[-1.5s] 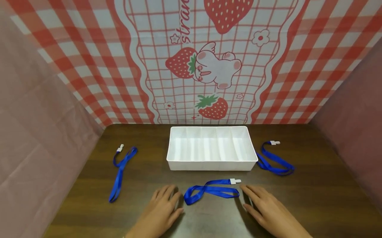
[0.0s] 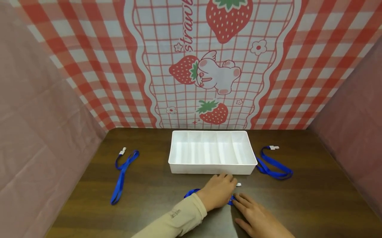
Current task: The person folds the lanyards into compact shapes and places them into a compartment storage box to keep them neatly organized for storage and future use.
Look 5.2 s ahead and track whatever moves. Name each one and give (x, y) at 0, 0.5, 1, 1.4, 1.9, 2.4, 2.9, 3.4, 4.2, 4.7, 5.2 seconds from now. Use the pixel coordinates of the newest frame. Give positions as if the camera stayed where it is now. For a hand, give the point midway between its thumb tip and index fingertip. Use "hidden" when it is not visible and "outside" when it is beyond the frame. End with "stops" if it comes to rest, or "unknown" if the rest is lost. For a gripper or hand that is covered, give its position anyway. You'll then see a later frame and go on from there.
blue lanyard with white clip: (230, 200) (230, 200) (228, 200) (229, 200) (219, 202) (218, 205) (217, 182) (213, 186) (213, 191) (212, 193) (210, 193)
left hand: (237, 188) (242, 187) (242, 183) (234, 182) (224, 187) (223, 194) (218, 181) (216, 186) (204, 186) (193, 186) (183, 186)
right hand: (236, 208) (239, 210) (239, 209) (242, 209) (240, 208) (225, 198) (220, 185) (218, 190) (230, 198) (236, 202) (242, 200)

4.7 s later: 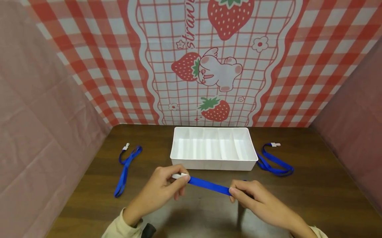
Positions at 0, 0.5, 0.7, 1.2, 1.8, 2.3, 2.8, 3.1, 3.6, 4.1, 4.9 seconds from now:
left hand: (194, 179) (184, 180) (181, 180) (173, 182) (167, 181) (163, 179) (160, 176) (158, 175) (154, 175) (155, 176) (157, 177)
right hand: (235, 195) (242, 194) (245, 192) (253, 190) (259, 193) (266, 195) (274, 195) (277, 192) (281, 190) (286, 191) (288, 181)

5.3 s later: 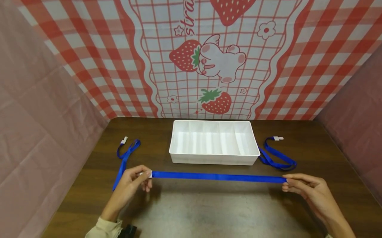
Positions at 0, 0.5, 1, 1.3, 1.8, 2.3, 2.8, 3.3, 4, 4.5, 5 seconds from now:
blue lanyard with white clip: (216, 177) (216, 178) (211, 184) (206, 187) (208, 189) (213, 189) (218, 195) (218, 200) (215, 203) (214, 197) (217, 190)
left hand: (156, 173) (156, 172) (145, 185) (138, 188) (140, 188) (155, 182) (169, 182) (180, 182) (205, 185) (226, 180) (229, 176)
right hand: (290, 178) (288, 180) (286, 180) (283, 181) (282, 180) (286, 180) (285, 183) (278, 185) (252, 185) (237, 175) (237, 172)

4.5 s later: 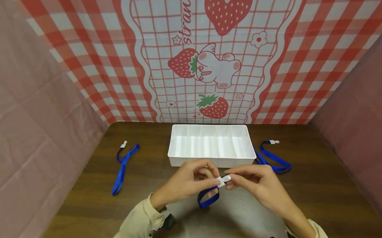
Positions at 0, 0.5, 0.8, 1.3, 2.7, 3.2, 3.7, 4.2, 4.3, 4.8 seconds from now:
blue lanyard with white clip: (210, 196) (213, 190) (218, 188) (217, 181) (222, 176) (225, 180) (223, 181) (220, 184) (219, 184) (215, 184)
left hand: (221, 180) (224, 176) (227, 175) (232, 179) (223, 179) (216, 184) (209, 185) (202, 186) (199, 186) (186, 186)
right hand: (232, 176) (232, 172) (232, 173) (232, 173) (246, 170) (254, 175) (260, 178) (264, 181) (264, 181) (259, 179)

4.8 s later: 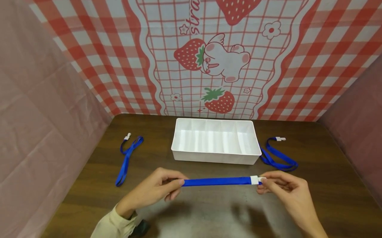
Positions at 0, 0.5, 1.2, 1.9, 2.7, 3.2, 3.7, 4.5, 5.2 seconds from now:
blue lanyard with white clip: (220, 181) (218, 181) (224, 196) (221, 191) (222, 190) (210, 194) (208, 189) (215, 188) (226, 171)
left hand: (191, 182) (188, 187) (197, 205) (204, 186) (221, 186) (226, 184) (226, 177) stops
right hand: (265, 178) (261, 176) (258, 179) (256, 181) (241, 185) (228, 181) (227, 177) (230, 174) (241, 164)

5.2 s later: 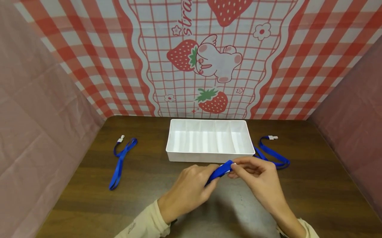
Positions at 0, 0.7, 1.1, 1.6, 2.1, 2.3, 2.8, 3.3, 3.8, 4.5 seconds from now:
blue lanyard with white clip: (221, 171) (227, 164) (229, 164) (232, 169) (230, 169) (229, 169) (226, 169) (226, 169) (227, 179) (221, 181)
left hand: (222, 174) (221, 169) (220, 175) (225, 176) (224, 173) (221, 171) (218, 169) (217, 171) (218, 188) (222, 183)
right hand: (235, 163) (248, 157) (250, 157) (251, 158) (250, 159) (250, 161) (247, 161) (246, 164) (243, 167) (230, 174)

